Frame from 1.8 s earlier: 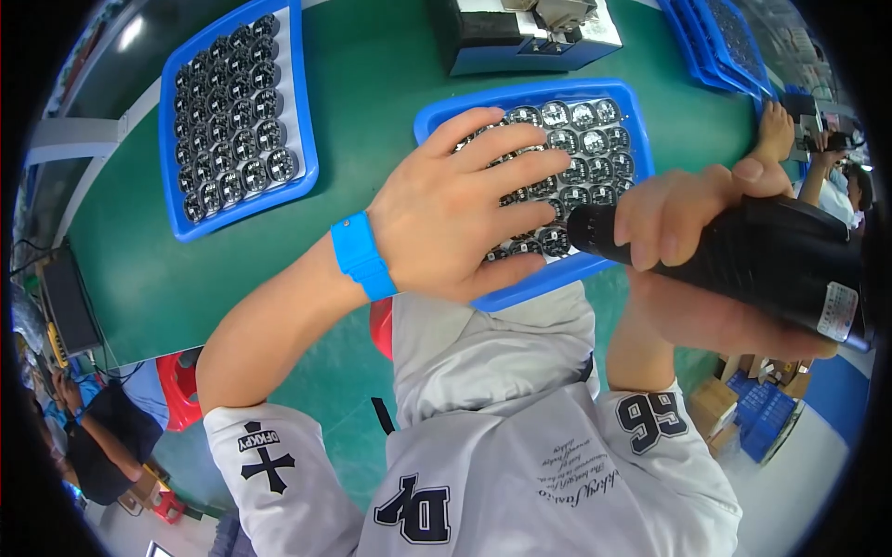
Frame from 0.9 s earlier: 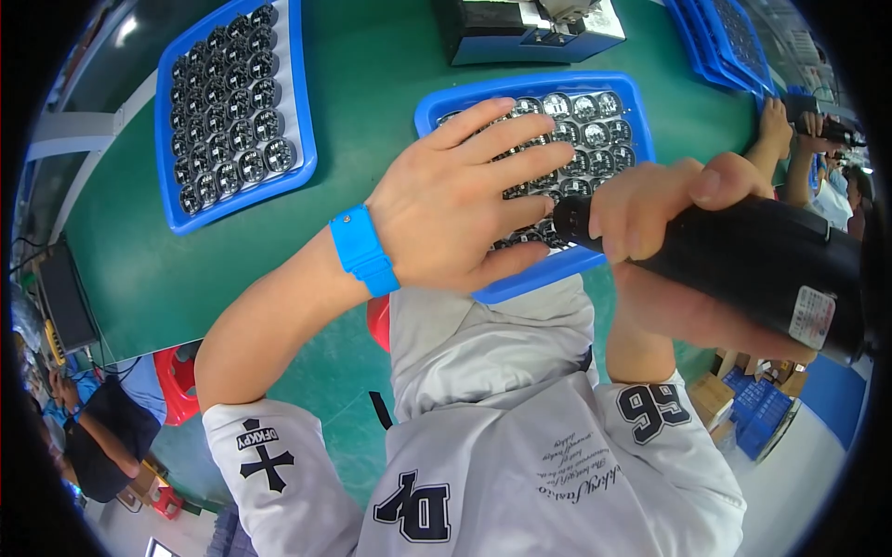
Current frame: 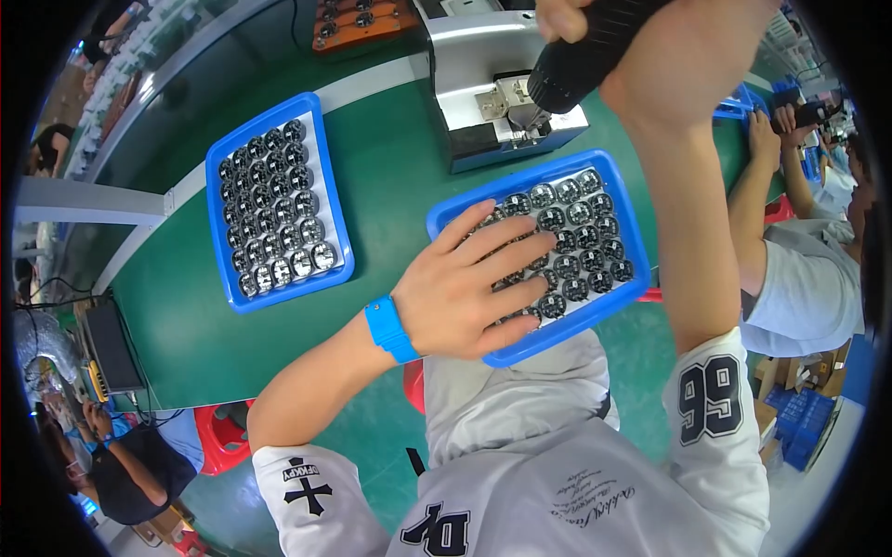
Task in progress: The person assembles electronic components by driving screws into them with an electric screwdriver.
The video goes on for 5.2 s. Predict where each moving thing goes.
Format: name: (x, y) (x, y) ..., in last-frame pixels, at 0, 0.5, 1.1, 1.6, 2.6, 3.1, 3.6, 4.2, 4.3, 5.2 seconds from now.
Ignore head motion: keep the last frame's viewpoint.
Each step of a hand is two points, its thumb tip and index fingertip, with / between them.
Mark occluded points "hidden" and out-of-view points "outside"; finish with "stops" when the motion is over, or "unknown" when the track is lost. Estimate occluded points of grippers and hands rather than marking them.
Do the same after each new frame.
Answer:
black electric screwdriver: (602, 35) (699, 124) (702, 308) (690, 310) (688, 293) (683, 280) (607, 30) (753, 228) (740, 305) (670, 342)
left hand: (523, 322)/(535, 291) (521, 325)/(529, 292) (525, 339)/(536, 304) (529, 342)/(541, 303) (532, 339)/(539, 303) (531, 333)/(540, 299) (533, 342)/(546, 306) (539, 339)/(555, 307) (532, 337)/(549, 305) (527, 330)/(553, 302)

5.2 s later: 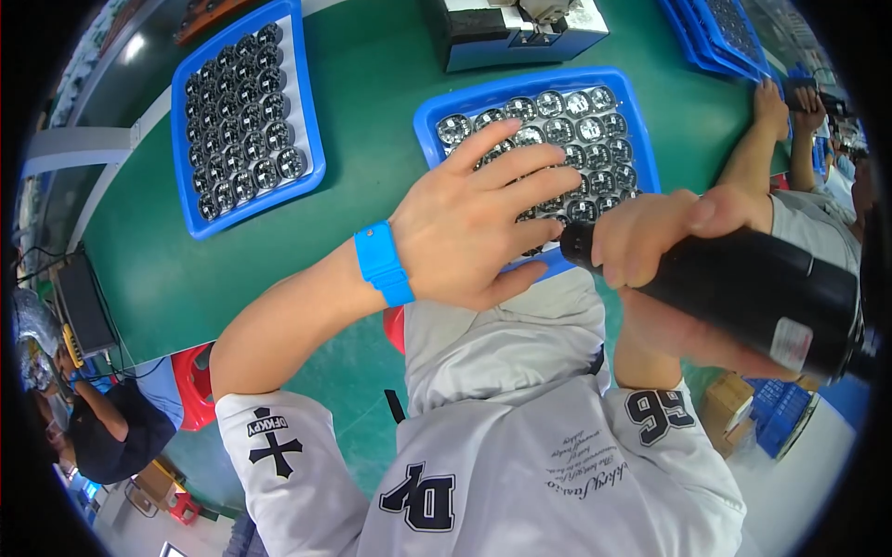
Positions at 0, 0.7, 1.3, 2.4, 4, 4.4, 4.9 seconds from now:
black electric screwdriver: (725, 283) (721, 297) (797, 84) (750, 17) outside hidden (748, 50)
left hand: (523, 265)/(556, 235) (532, 262)/(545, 230) (526, 271)/(548, 240) (536, 200)/(523, 149) (545, 185)/(532, 137) (549, 180)/(545, 124) (543, 173)/(531, 121)
right hand: (734, 374)/(704, 220) (736, 335)/(708, 218) unknown

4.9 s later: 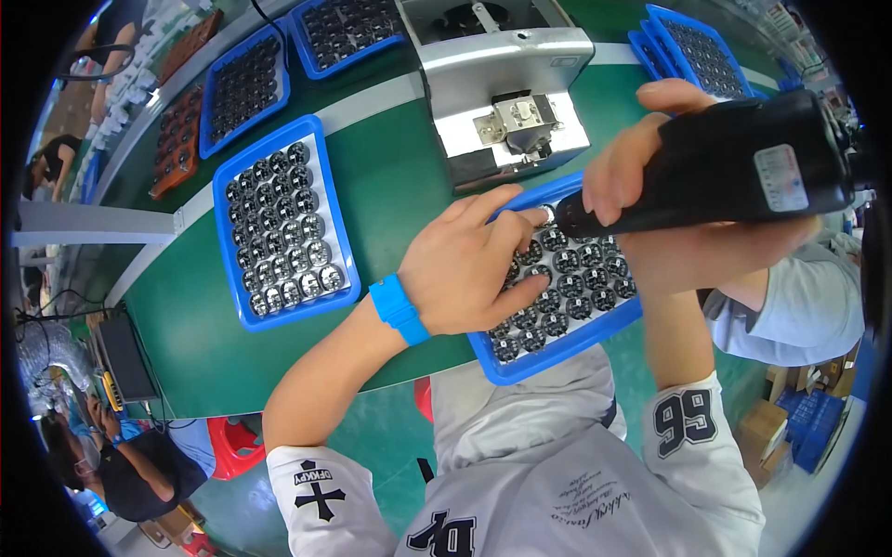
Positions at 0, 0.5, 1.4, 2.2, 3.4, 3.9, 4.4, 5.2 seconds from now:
black electric screwdriver: (704, 170) (671, 153) (666, 164) (658, 150) (602, 21) (726, 144) (706, 172) (686, 163)
left hand: (537, 280)/(525, 236) (536, 280)/(516, 244) (537, 279)/(518, 241) (536, 276)/(513, 242) (537, 273)/(528, 235) (542, 295)/(532, 263) (554, 309)/(536, 268) (557, 306)/(540, 259)
right hand: (832, 245)/(646, 66) (802, 216)/(603, 73) (770, 219)/(569, 115) (681, 187)/(576, 107) unknown

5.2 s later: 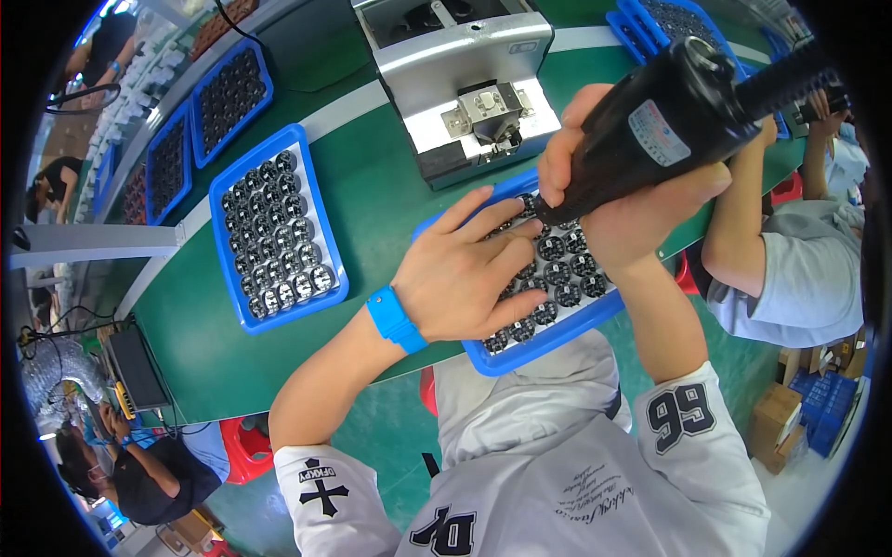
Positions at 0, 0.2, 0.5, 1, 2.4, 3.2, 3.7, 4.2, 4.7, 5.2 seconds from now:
black electric screwdriver: (644, 139) (652, 172) (693, 64) (500, 33) (656, 166) (648, 183) (584, 22) (657, 44) (735, 91) (765, 182)
left hand: (538, 299)/(519, 253) (537, 298)/(522, 252) (537, 295)/(526, 244) (540, 295)/(525, 242) (538, 293)/(519, 240) (537, 292)/(524, 244) (535, 292)/(530, 238) (496, 236)/(483, 210) (506, 211)/(502, 198) (531, 244)/(519, 228)
right hand: (747, 197)/(558, 109) (771, 240)/(583, 116) unknown

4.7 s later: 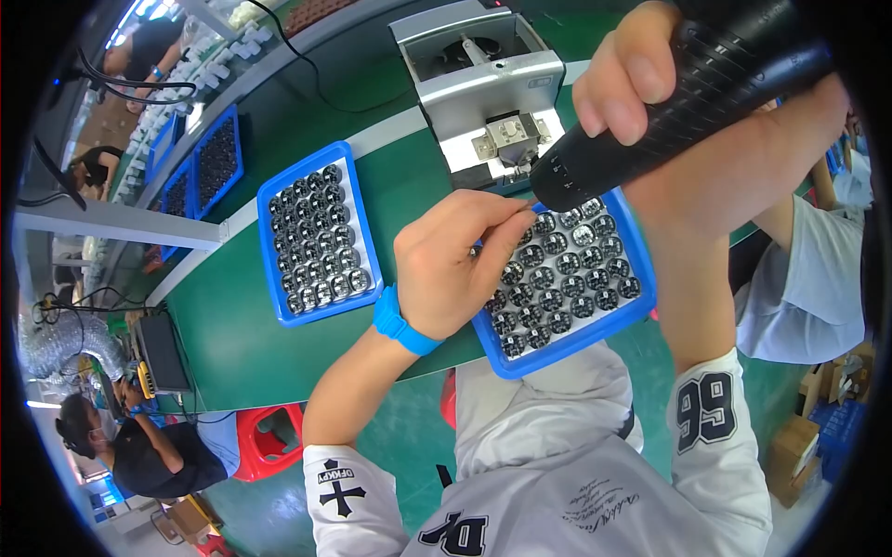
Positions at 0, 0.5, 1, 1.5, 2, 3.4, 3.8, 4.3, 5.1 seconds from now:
black electric screwdriver: (683, 95) (722, 168) (703, 198) (683, 207) (650, 190) (490, 71) (691, 190) (677, 223) (657, 231)
left hand: (519, 224)/(514, 211) (540, 253)/(528, 236) (560, 325)/(542, 300) (557, 323)/(543, 298) (560, 320)/(543, 293) (564, 317)/(557, 281) (546, 302)/(559, 270) (529, 301)/(546, 270) (530, 305)/(543, 278)

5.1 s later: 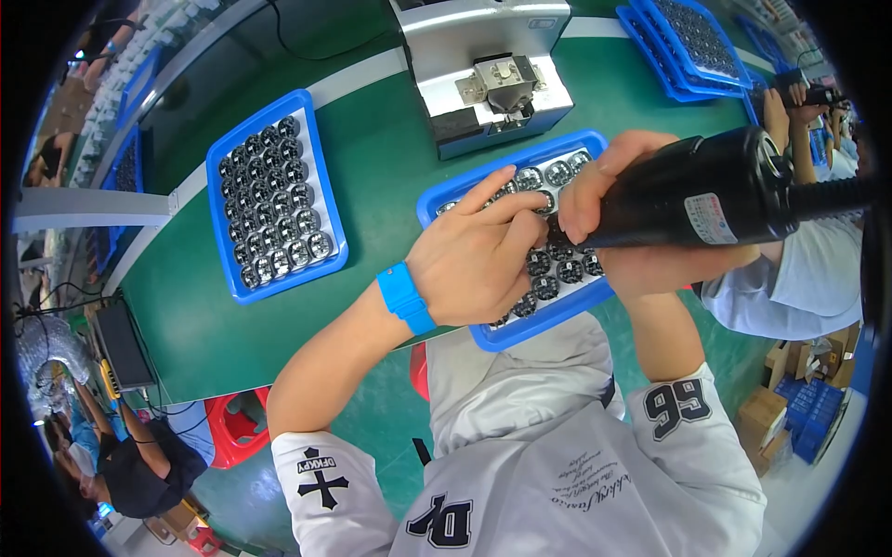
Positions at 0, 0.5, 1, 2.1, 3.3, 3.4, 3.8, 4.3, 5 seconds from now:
black electric screwdriver: (676, 195) (683, 194) outside outside (728, 221) (718, 218) (703, 213) (694, 189) (613, 8)
left hand: (516, 269)/(532, 239) (519, 267)/(537, 232) (518, 265)/(535, 247) (513, 253)/(522, 242) (543, 297)/(551, 258) (545, 299)/(551, 257) (548, 298)/(551, 256) (550, 294)/(552, 255) (544, 292)/(554, 253)
right hand: (779, 270)/(620, 144) (792, 260)/(642, 135) unknown

